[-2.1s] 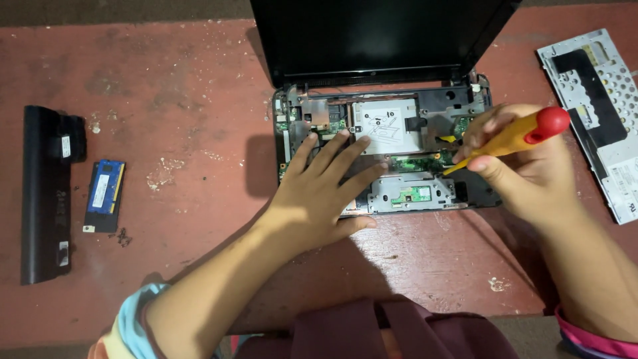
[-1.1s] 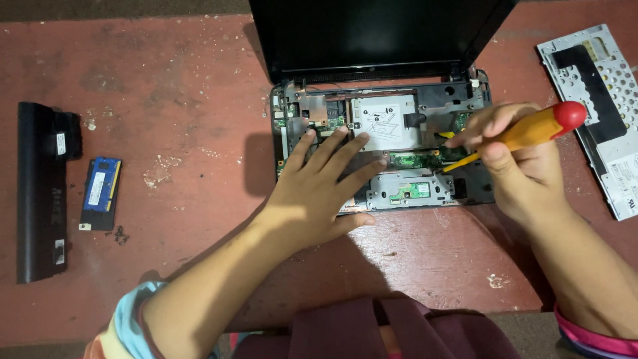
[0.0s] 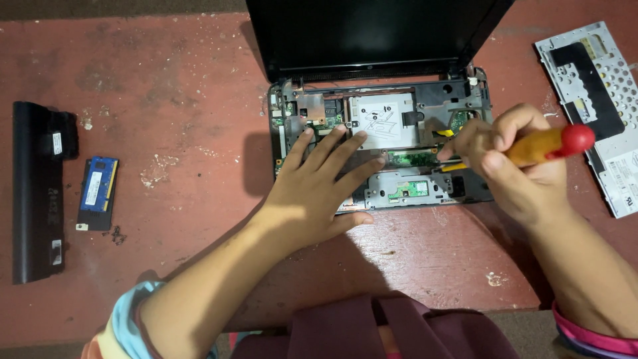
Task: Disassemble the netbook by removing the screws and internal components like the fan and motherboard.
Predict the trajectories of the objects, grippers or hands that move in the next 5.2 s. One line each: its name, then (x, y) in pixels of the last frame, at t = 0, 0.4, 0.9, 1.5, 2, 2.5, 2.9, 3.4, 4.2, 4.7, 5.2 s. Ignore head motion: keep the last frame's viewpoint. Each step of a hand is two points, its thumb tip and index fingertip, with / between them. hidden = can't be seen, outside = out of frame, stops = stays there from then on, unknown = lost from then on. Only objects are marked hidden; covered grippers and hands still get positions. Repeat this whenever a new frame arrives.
yellow screwdriver with red cap: (523, 152) (519, 143) (493, 137) (521, 135) (498, 110) (514, 131) (494, 116) (513, 130) (546, 88) (548, 90) (549, 82)
left hand: (366, 221)/(381, 160) (366, 221)/(381, 160) (366, 221)/(380, 161) (366, 220)/(381, 160) (367, 220)/(379, 159) (367, 220)/(378, 159) (366, 220)/(379, 159) (366, 220)/(380, 159) (414, 197)/(406, 149) (379, 162)/(355, 159) (203, 165)/(202, 157)
right hand: (480, 157)/(500, 153) (481, 152)/(503, 133) (473, 161)/(480, 103) (483, 143)/(488, 130) (478, 137)/(473, 108) (473, 143)/(482, 132) (474, 142)/(472, 122) (482, 143)/(478, 135) (526, 109)/(537, 57) (535, 106)/(545, 56) (536, 95)/(548, 49)

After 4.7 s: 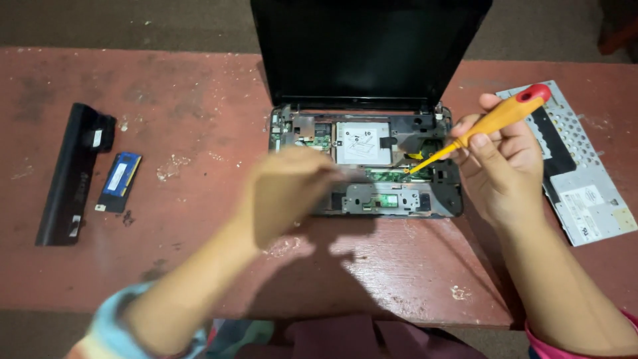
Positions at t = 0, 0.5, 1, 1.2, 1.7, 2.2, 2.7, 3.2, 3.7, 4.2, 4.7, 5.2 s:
yellow screwdriver with red cap: (485, 127) (489, 121) (500, 115) (496, 123) (490, 149) (489, 154) (484, 163) (483, 168) (471, 174) (493, 155) (497, 156) (493, 164)
left hand: (354, 175)/(337, 173) (215, 173)/(215, 167) (207, 173)/(207, 166) (207, 172)/(205, 146) (352, 213)/(357, 158) (351, 220)/(360, 157) stops
right hand: (475, 137)/(482, 102) (479, 130)/(487, 98) (489, 122)/(503, 89) (477, 135)/(486, 105) (469, 162)/(487, 135) (464, 171)/(482, 144) (446, 181)/(507, 147) (457, 184)/(475, 149) (451, 194)/(455, 158) (472, 172)/(479, 150) (471, 171)/(486, 151) (461, 177)/(496, 152)

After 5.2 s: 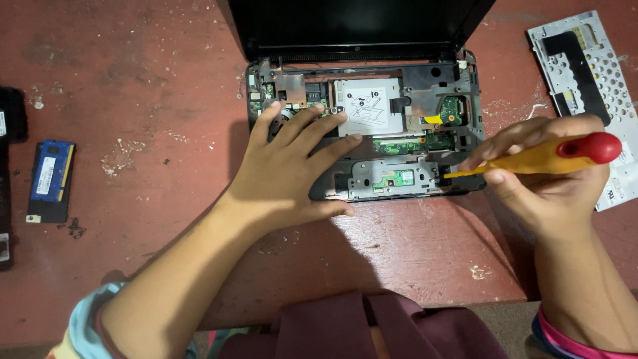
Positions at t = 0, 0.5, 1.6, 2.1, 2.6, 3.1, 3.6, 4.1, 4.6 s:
yellow screwdriver with red cap: (535, 159) (518, 164) (505, 149) (493, 148) (521, 149) (497, 138) (522, 149) (507, 145) (501, 137)
right hand: (489, 172)/(543, 145) (481, 185)/(514, 155) (461, 166)/(476, 152) (477, 172)/(460, 142) (477, 168)/(493, 168) (471, 164)/(486, 110) (485, 163)/(487, 156) (466, 170)/(481, 125) (483, 158)/(471, 131)

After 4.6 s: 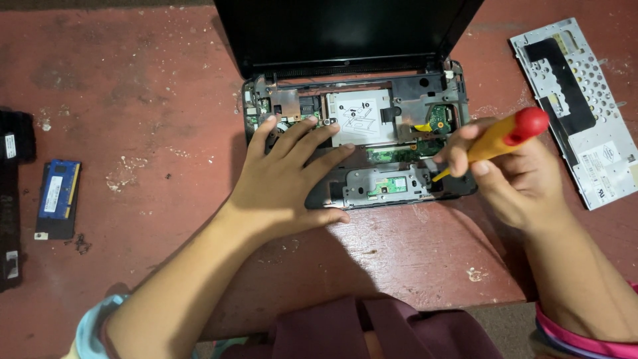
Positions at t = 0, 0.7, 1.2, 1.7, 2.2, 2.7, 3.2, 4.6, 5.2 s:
yellow screwdriver with red cap: (492, 144) (516, 155) (495, 146) (516, 150) (513, 150) (509, 143) (520, 152) (518, 133) (506, 141)
left hand: (346, 217)/(351, 145) (346, 218)/(351, 146) (347, 215)/(351, 145) (345, 217)/(350, 144) (346, 218)/(351, 146) (346, 217)/(351, 145) (345, 216)/(350, 146) (346, 217)/(351, 145) (381, 212)/(368, 174)
right hand: (476, 164)/(463, 139) (474, 169)/(486, 150) (477, 167)/(473, 128) (479, 171)/(492, 165) (469, 169)/(492, 141) (480, 165)/(477, 142) (481, 163)/(502, 145) (491, 155)/(505, 106) (487, 157)/(501, 126)

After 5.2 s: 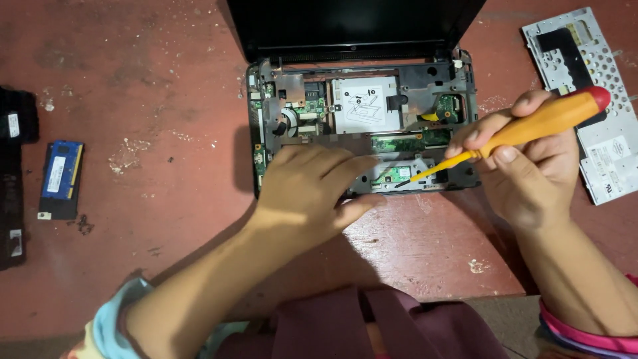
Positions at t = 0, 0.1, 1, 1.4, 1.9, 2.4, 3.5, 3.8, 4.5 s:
yellow screwdriver with red cap: (515, 132) (512, 134) (512, 123) (511, 116) (506, 114) (407, 129) (392, 149) (385, 149) (394, 137)
left hand: (385, 201)/(373, 164) (388, 212)/(378, 172) (158, 152)/(158, 146) (162, 158)/(160, 150) (162, 161)/(159, 148) (343, 204)/(349, 146) (338, 195)/(342, 149) stops
right hand: (495, 148)/(511, 116) (493, 150)/(510, 118) (496, 137)/(519, 107) (496, 128)/(518, 95) (489, 126)/(515, 96) (385, 148)/(397, 110) (365, 182)/(393, 146) (371, 162)/(368, 175) (365, 164)/(365, 139)

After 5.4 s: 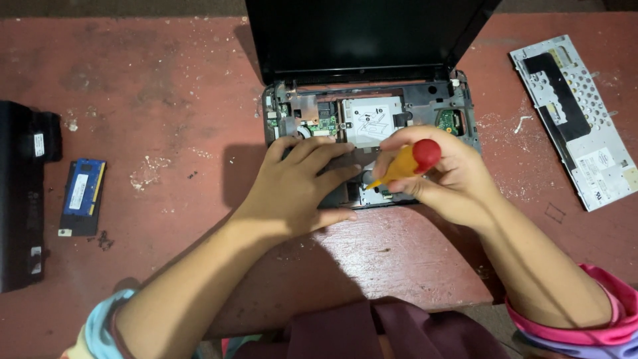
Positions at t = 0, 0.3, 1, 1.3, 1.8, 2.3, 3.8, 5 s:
yellow screwdriver with red cap: (403, 166) (416, 161) (405, 157) (423, 160) (412, 153) (425, 167) (413, 157) (432, 164)
right hand: (388, 186)/(385, 148) (409, 186)/(396, 192) (389, 178)/(384, 157) (395, 189)/(404, 179) (390, 176)/(390, 145) (393, 185)/(401, 178) (400, 177)/(390, 141) (415, 183)/(413, 172)

